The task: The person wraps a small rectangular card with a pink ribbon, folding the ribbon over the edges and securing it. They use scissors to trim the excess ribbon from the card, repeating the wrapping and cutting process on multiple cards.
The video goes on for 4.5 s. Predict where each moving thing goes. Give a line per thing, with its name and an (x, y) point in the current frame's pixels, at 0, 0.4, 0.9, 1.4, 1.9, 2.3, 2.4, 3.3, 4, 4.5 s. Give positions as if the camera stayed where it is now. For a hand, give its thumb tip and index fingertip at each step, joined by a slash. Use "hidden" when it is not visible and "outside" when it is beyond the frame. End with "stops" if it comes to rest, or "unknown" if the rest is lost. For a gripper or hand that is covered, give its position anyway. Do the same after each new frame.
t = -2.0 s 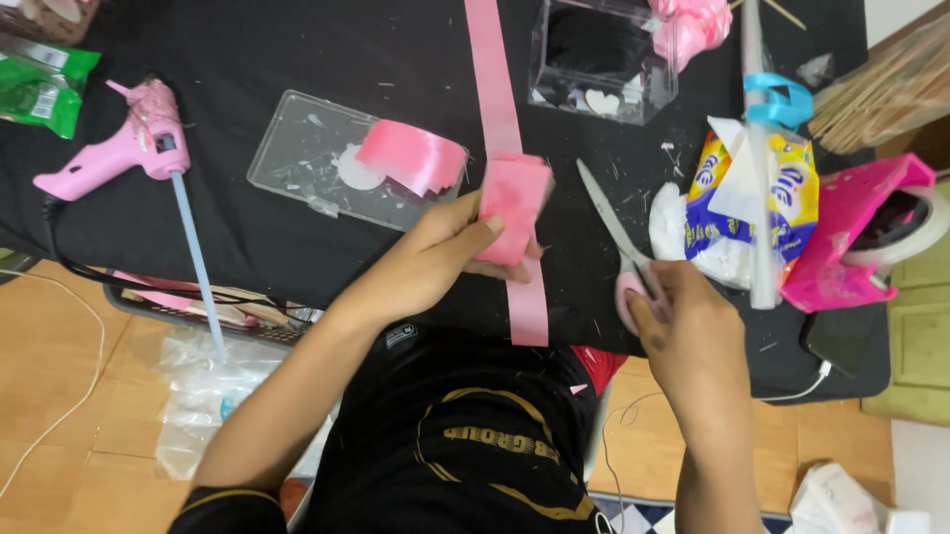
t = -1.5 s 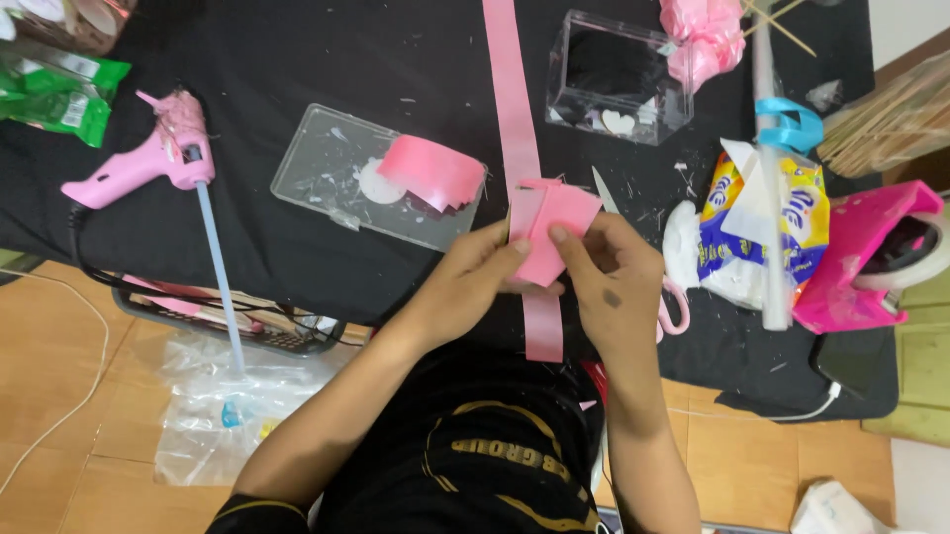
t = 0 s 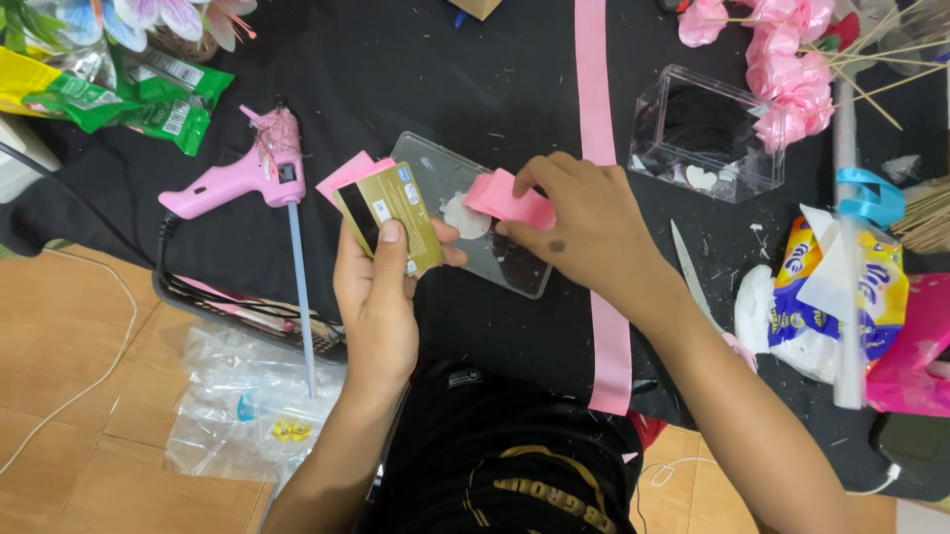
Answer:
gold plastic card: (390, 221) (401, 222) (408, 224) (476, 247) (649, 349) (722, 300) (725, 281) (752, 339) stops
bunch of cut pink ribbon pieces: (350, 177) (362, 177) (373, 176) (455, 189) (641, 294) (766, 307) (796, 316) (719, 306) (706, 298) (674, 293)
stack of curled pink ribbon pieces: (508, 199) (506, 199) (502, 201) (533, 208) stops
left hand: (385, 225)/(396, 186) (395, 226)/(405, 189) (411, 228)/(414, 192) (466, 239)/(485, 202) (636, 343)/(655, 358) (702, 314)/(721, 267) (685, 307)/(717, 252) (715, 314)/(734, 295) (692, 295)/(711, 284) (676, 302)/(696, 281)
right hand: (509, 233)/(521, 198) (503, 232)/(499, 173) (496, 237)/(489, 182) (538, 237)/(534, 179) (669, 314)/(642, 310) (856, 306)/(830, 307) (887, 311)/(864, 327) (806, 304)/(796, 269) (793, 296)/(786, 295) (727, 287)/(760, 245)

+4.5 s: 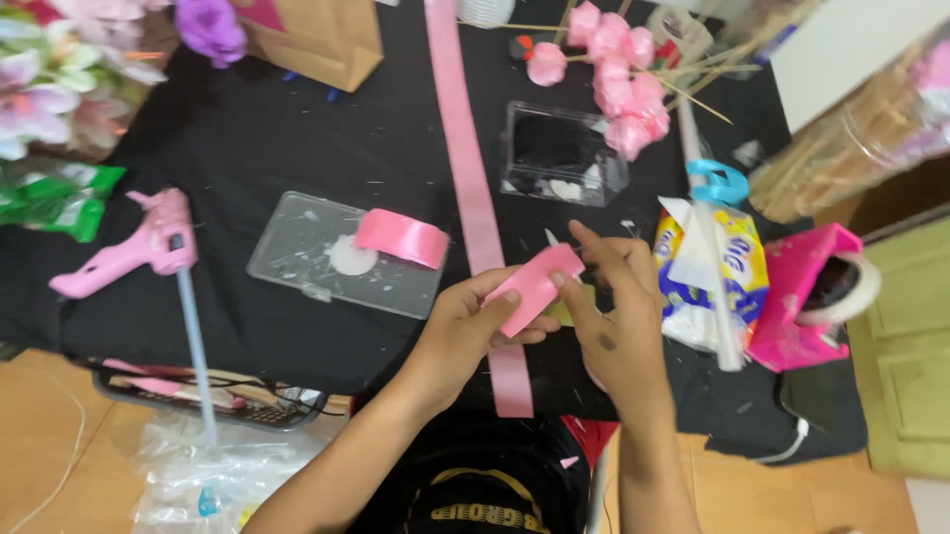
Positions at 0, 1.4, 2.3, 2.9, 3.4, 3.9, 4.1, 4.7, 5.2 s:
gold plastic card: (570, 304) (570, 304) (570, 304) (570, 304) (588, 330) (532, 323) (530, 328) (544, 342) (558, 381)
long pink ribbon: (473, 200) (473, 200) (473, 200) (485, 285) (482, 230) (486, 216) (475, 207) stops
bunch of cut pink ribbon pieces: (533, 288) (400, 241) (389, 210) stops
left hand: (518, 293)/(543, 273) (366, 258)/(404, 215) (333, 232)/(361, 159) (506, 410)/(529, 398) (507, 278)/(531, 265) (547, 311)/(569, 313) (514, 316)/(537, 338) (524, 345)/(544, 307) (550, 365)/(571, 326)
right hand: (558, 271)/(575, 230) (415, 267)/(410, 232) (450, 233)/(437, 194) (575, 331)/(561, 304) (588, 326)/(594, 305) (531, 321)/(554, 250) (533, 324)/(556, 248) (591, 330)/(580, 282) (571, 363)/(566, 370)

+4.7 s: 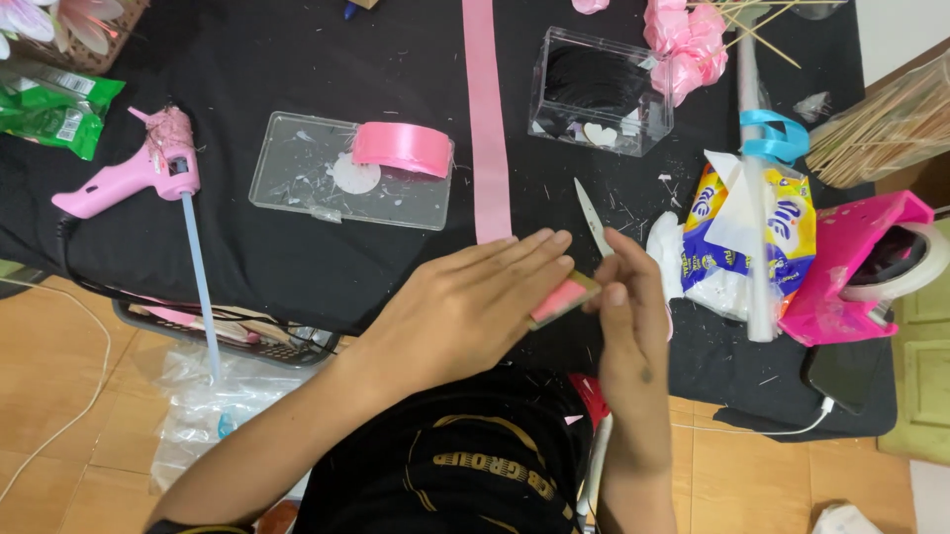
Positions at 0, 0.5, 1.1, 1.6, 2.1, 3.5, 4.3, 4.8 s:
gold plastic card: (564, 297) (572, 338) (537, 289) (525, 297) (517, 299) (498, 242) (515, 223) (502, 211)
long pink ribbon: (487, 148) (504, 157) (498, 185) (489, 192) (484, 195) (454, 169) (477, 150) (485, 162)
left hand: (540, 299)/(566, 260) (566, 323)/(594, 282) (516, 294)/(524, 304) (496, 296)/(508, 295) (497, 300)/(503, 298) (479, 249)/(480, 256) (500, 264)/(499, 247) (481, 241)/(477, 235)
right hand: (615, 288)/(607, 236) (589, 322)/(582, 329) (535, 329)/(537, 318) (519, 338)/(528, 321) (517, 346)/(532, 310) (502, 296)/(494, 276) (517, 272)/(513, 268) (508, 285)/(500, 279)

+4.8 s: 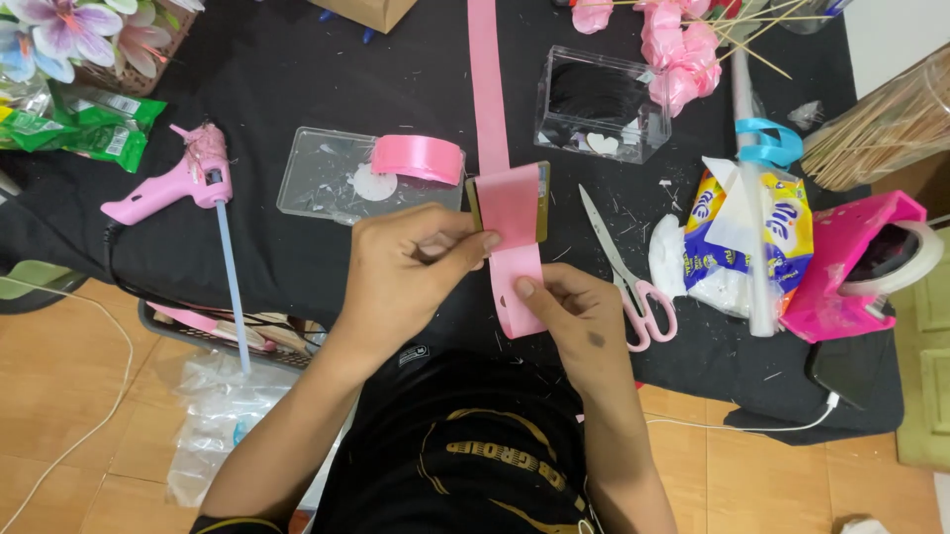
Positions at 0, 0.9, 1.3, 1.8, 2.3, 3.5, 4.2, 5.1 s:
gold plastic card: (508, 208) (537, 241) (543, 254) (550, 283) (544, 246) (539, 249) (544, 296) (553, 288)
long pink ribbon: (493, 151) (495, 163) (491, 177) (498, 172) (506, 170) (494, 166) stops
left hand: (489, 236)/(485, 230) (510, 289)/(514, 205) (511, 260)/(532, 261) (522, 267)/(552, 265) (524, 282)/(537, 239) (479, 258)/(475, 196) (517, 273)/(533, 279) (524, 272)/(539, 273)
right hand: (515, 279)/(506, 274) (539, 289)/(523, 273) (552, 288)/(530, 301) (543, 350)/(531, 294) (536, 291)/(536, 287) (541, 302)/(547, 275) (575, 357)/(529, 281) (565, 293)/(529, 270)

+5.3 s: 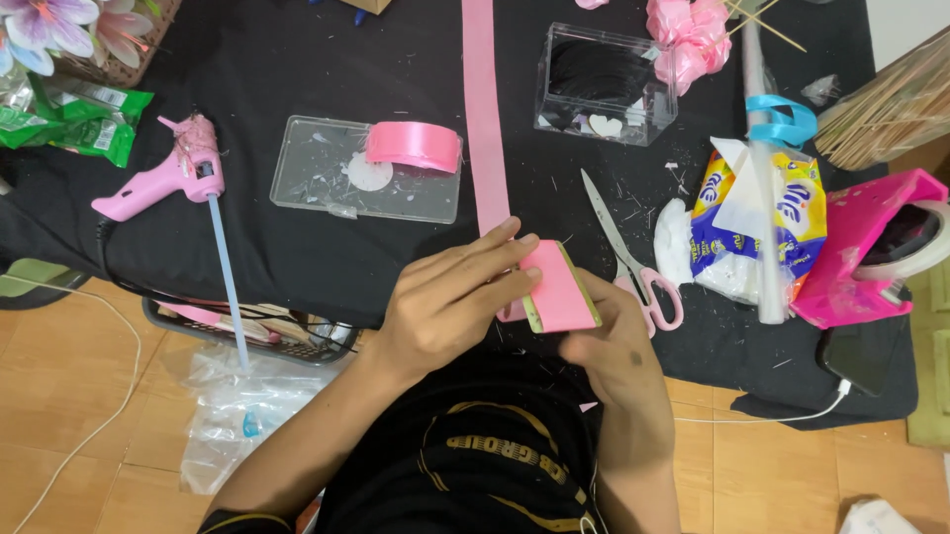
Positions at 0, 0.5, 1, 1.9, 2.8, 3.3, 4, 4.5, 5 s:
gold plastic card: (558, 288) (568, 246) (563, 289) (561, 257) (544, 238) (558, 285) (544, 232) (561, 290) (548, 236)
left hand: (520, 274)/(534, 282) (504, 256)/(488, 181) (518, 267)/(554, 274) (529, 276)/(549, 255) (534, 275)/(549, 232) (517, 267)/(541, 273) (530, 267)/(541, 215) (523, 265)/(542, 277) (546, 290)/(538, 207)
right hand: (553, 351)/(523, 266) (538, 298)/(544, 278) (562, 364)/(526, 269) (554, 275)/(539, 262) (527, 288)/(536, 283) (584, 316)/(535, 278) (555, 276)/(540, 272) (550, 347)/(531, 260) (541, 291)/(537, 265)

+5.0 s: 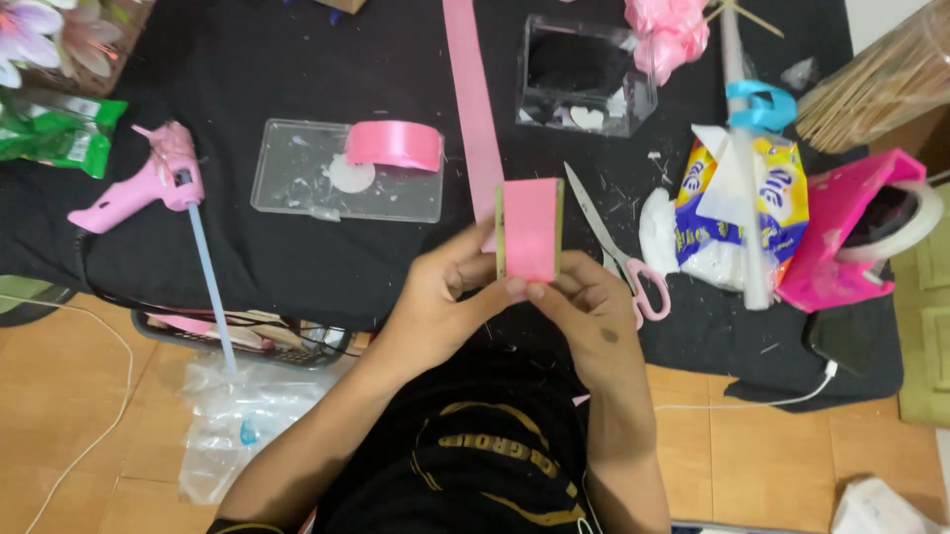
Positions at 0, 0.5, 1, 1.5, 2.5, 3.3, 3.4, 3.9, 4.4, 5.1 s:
pink-handled scissors: (617, 257) (617, 257) (617, 257) (617, 257) (617, 257) (621, 267) (620, 295) (596, 353) (598, 351) (560, 353)
gold plastic card: (530, 230) (532, 281) (534, 261) (541, 257) (483, 235) (452, 247) (452, 239) (458, 242) (469, 252) (483, 231)
long pink ribbon: (479, 148) (460, 138) (465, 142) (462, 146) (477, 143) (449, 143) (450, 143) (451, 145) (452, 150) (458, 144)
left hand: (530, 285)/(519, 201) (492, 269)/(529, 264) (492, 257)/(534, 246) (501, 260)/(536, 245) (477, 242)/(499, 231) (445, 259)/(467, 255) (443, 248)/(470, 237) (448, 241)/(481, 231) (453, 257)/(489, 254) (468, 241)/(494, 238)
right hand: (526, 286)/(522, 260) (562, 334)/(538, 235) (543, 305)/(558, 225) (547, 274)/(548, 227) (628, 275)/(632, 243) (648, 312)/(627, 258) (639, 366)/(625, 296) (673, 436)/(583, 346) (683, 428)/(573, 346) (608, 414)/(538, 377)

